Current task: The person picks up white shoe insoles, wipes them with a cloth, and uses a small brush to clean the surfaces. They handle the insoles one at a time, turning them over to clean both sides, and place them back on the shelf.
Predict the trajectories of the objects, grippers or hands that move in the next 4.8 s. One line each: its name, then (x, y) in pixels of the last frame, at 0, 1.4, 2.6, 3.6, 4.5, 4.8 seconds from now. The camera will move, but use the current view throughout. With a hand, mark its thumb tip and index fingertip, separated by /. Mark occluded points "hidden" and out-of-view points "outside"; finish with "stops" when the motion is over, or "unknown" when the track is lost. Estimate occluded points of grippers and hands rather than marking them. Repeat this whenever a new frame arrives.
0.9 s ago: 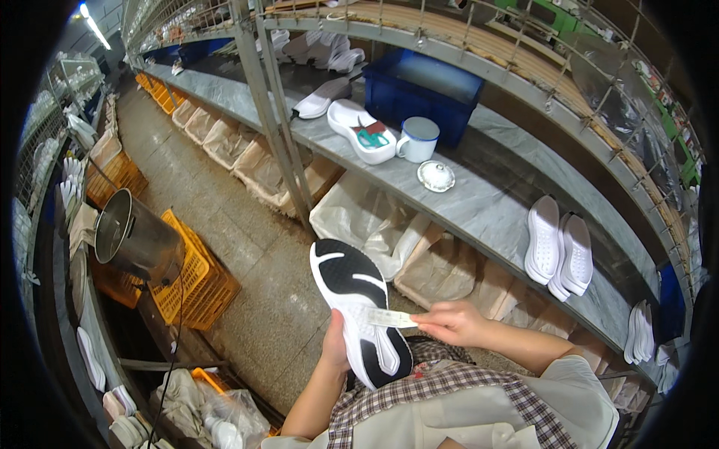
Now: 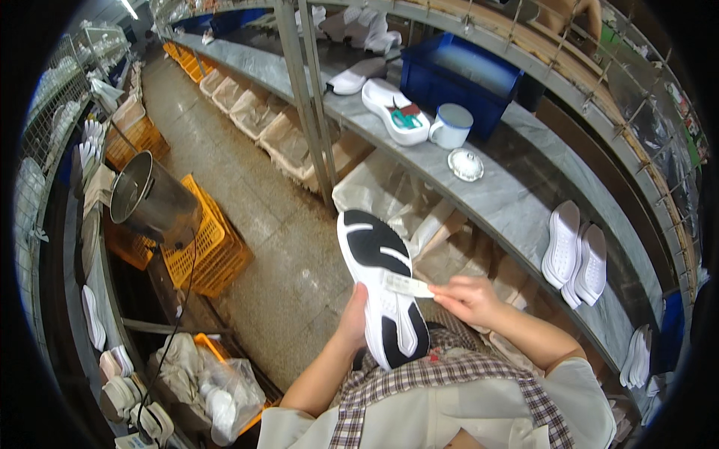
white shoe sole with black tread: (382, 288) (371, 291) (264, 286) (299, 270) (556, 225) (580, 234)
small cream-handled brush: (412, 287) (414, 293) (448, 201) (450, 167) stops
left hand: (356, 282)/(386, 275) (339, 283)/(378, 272) (268, 275)/(255, 268) (283, 276)/(296, 255) (535, 225)/(525, 203) (521, 257)/(521, 238)
right hand: (440, 304)/(434, 293) (443, 300)/(436, 290) (451, 206)/(443, 205) (442, 160)/(444, 158) (550, 275)/(562, 270) (579, 260)/(583, 263)

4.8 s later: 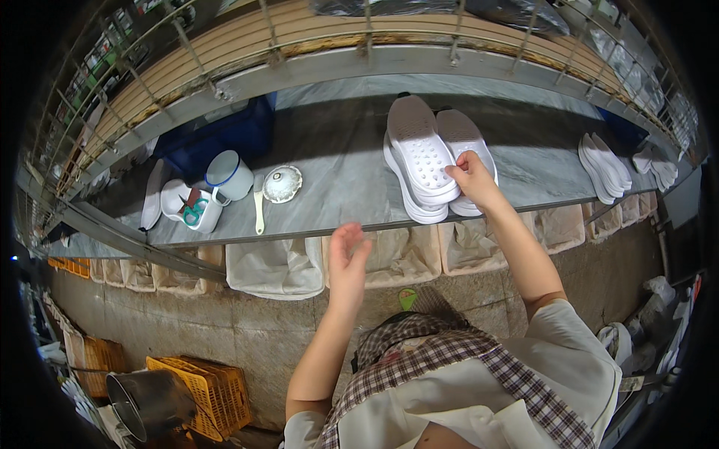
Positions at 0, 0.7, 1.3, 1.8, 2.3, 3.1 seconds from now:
left hand: (367, 242)/(354, 223) (342, 303)/(334, 289) (299, 347)/(295, 338) (261, 359)/(258, 352) (178, 299)/(170, 291) (175, 209)/(170, 215)
right hand: (446, 170)/(455, 166) (451, 154)/(455, 154) (476, 143)/(487, 145) (280, 230)/(284, 220) (250, 352)/(261, 349) (251, 330)/(255, 324)

